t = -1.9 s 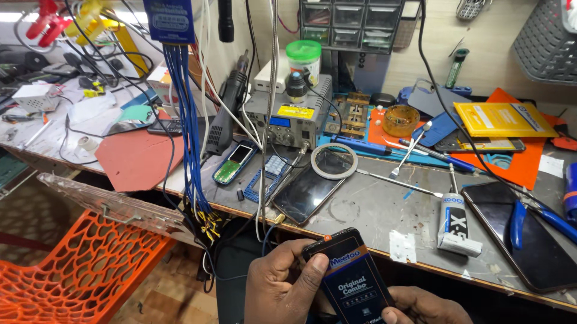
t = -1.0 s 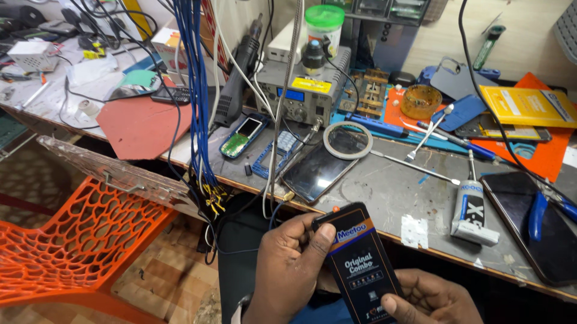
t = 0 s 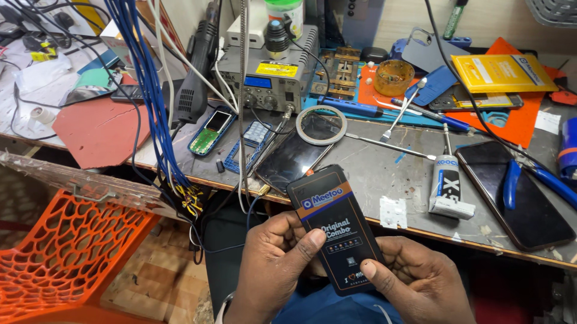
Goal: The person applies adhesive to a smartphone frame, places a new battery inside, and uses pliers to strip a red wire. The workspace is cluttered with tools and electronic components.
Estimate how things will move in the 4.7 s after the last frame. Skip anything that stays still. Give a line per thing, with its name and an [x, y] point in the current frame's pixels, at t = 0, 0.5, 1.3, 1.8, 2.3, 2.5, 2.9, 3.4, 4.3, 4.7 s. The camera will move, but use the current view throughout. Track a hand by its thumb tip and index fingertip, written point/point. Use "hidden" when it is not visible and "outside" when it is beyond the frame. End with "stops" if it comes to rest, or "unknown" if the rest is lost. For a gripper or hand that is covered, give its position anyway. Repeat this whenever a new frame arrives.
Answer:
smartphone with Meetoo screen film and exposed battery: [336, 230] [334, 234] [340, 234] [336, 227] [343, 229] [339, 232] [367, 192] [338, 180] [353, 180] [353, 182]
left hand: [319, 232]/[323, 232] [318, 233]/[324, 228] [326, 239]/[327, 232] [331, 244]/[328, 230] [319, 240]/[328, 227] [308, 229]/[324, 228] [329, 189]/[342, 182] [347, 182]/[351, 159] [367, 188]/[375, 165] [369, 189]/[381, 173]
right hand: [371, 268]/[364, 252] [365, 268]/[364, 248] [381, 246]/[371, 224] [381, 238]/[362, 222] [378, 245]/[365, 222] [379, 248]/[376, 224] [394, 217]/[408, 195] [407, 220]/[401, 200] [412, 232]/[401, 216] [410, 241]/[400, 228]

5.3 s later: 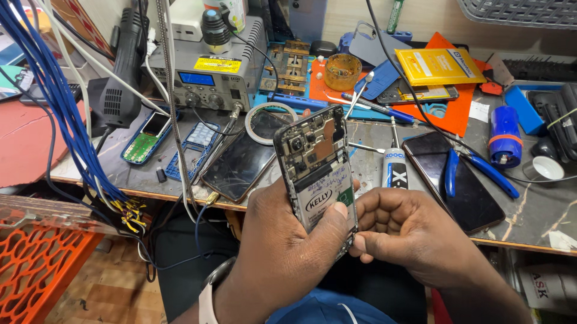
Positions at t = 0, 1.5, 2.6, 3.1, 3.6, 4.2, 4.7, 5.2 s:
smartphone with Meetoo screen film and exposed battery: [319, 187] [314, 214] [317, 217] [326, 167] [324, 175] [327, 178] stops
left hand: [337, 206]/[345, 183] [326, 223]/[331, 187] [324, 222]/[325, 198] [332, 174]/[339, 151] [334, 197]/[339, 150] [339, 202]/[341, 153] [337, 206]/[345, 159] [338, 206]/[346, 162]
right hand: [358, 243]/[349, 227] [358, 207]/[347, 179] [338, 198]/[339, 179] [337, 196]/[335, 170] [346, 189]/[342, 162] [346, 190]/[354, 171] [346, 192]/[350, 173] [347, 192]/[349, 172]

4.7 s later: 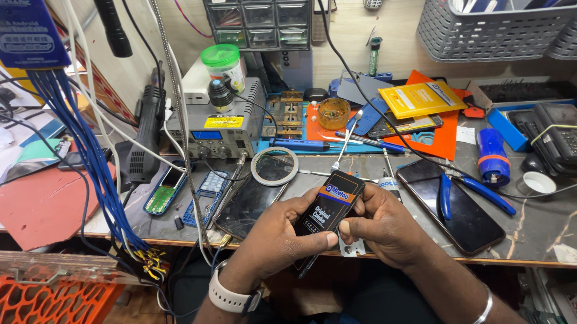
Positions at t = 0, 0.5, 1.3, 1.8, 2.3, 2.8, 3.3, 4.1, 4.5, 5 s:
smartphone with Meetoo screen film and exposed battery: [325, 219] [325, 219] [326, 217] [326, 217] [330, 216] [331, 217] [332, 218] [327, 215] [327, 207] [327, 210]
left hand: [334, 243]/[339, 197] [335, 242]/[340, 200] [330, 244]/[337, 208] [324, 239]/[329, 203] [321, 236]/[323, 201] [320, 237]/[322, 199] [322, 241]/[325, 206] [316, 234]/[321, 193] [311, 216]/[297, 175] [311, 215]/[313, 199]
right hand: [345, 228]/[347, 209] [345, 227]/[345, 208] [346, 226]/[340, 202] [347, 224]/[336, 195] [351, 223]/[340, 198] [353, 225]/[344, 200] [354, 224]/[346, 201] [350, 221]/[345, 198] [335, 216]/[336, 184] [331, 223]/[329, 191]

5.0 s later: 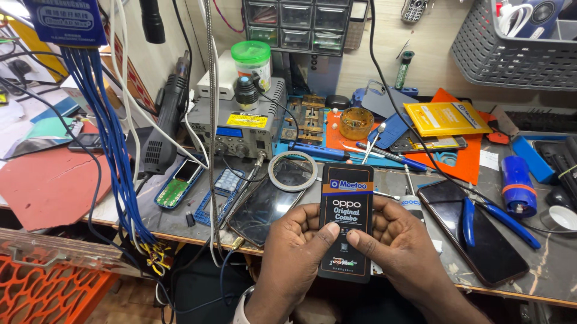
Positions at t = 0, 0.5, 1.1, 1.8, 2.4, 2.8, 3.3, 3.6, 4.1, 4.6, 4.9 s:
smartphone with Meetoo screen film and exposed battery: [346, 222] [331, 208] [346, 228] [352, 230] [352, 221] stops
blue-handled cutting pliers: [482, 209] [482, 209] [482, 209] [485, 213] outside outside outside outside [332, 307] [324, 303] [367, 265]
short red wire: hidden hidden hidden hidden [557, 243] [513, 255] [445, 273] [395, 286] [305, 284] [290, 286] [287, 291]
left hand: [333, 227]/[335, 210] [331, 217]/[341, 211] [344, 211]/[335, 199] [349, 218]/[323, 188] [532, 235]/[521, 235] [531, 226]/[523, 227] [543, 244]/[542, 231] [377, 287]/[380, 275] [288, 297]/[292, 283] [278, 297]/[276, 286] [246, 279]/[246, 275]
right hand: [352, 237]/[351, 204] [360, 236]/[351, 210] [499, 278]/[516, 258] [492, 228]/[537, 215] outside outside outside outside/[372, 308] outside/[311, 304] outside [344, 321]/[333, 289]

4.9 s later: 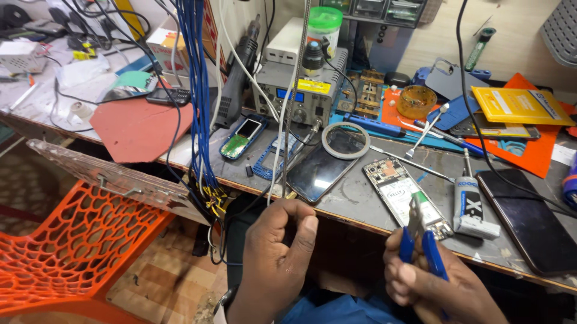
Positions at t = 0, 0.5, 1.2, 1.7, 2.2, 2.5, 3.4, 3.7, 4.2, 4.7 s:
blue-handled cutting pliers: [419, 241] [425, 264] [390, 256] [372, 306] [369, 309] [367, 312] [366, 322] stops
short red wire: [354, 238] [348, 246] [344, 255] [337, 259] [334, 264] [331, 266] [331, 271] stops
left hand: [316, 222]/[315, 219] [340, 248]/[342, 226] [343, 257]/[343, 253] [342, 271]/[342, 268] [342, 281]/[340, 278] [339, 285]/[338, 282] [335, 287]/[333, 293] stops
right hand: [397, 282]/[384, 255] [378, 286]/[386, 262] [364, 293]/[362, 267] outside/[349, 320] outside outside outside outside outside outside

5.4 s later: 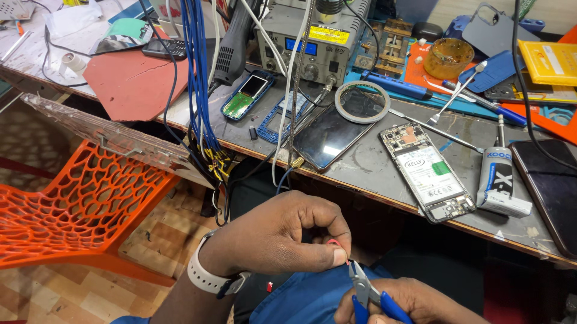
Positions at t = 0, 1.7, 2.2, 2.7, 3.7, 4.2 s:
blue-handled cutting pliers: [369, 296] [364, 304] [362, 304] [369, 293] [383, 269] [433, 251]
short red wire: [334, 243] [333, 254] [333, 254] [334, 253] [339, 243] [358, 259]
left hand: [339, 262]/[337, 259] [335, 273]/[335, 270] [336, 273]/[333, 270] [335, 273]/[333, 271] [344, 253]/[344, 243] [361, 267]/[363, 250]

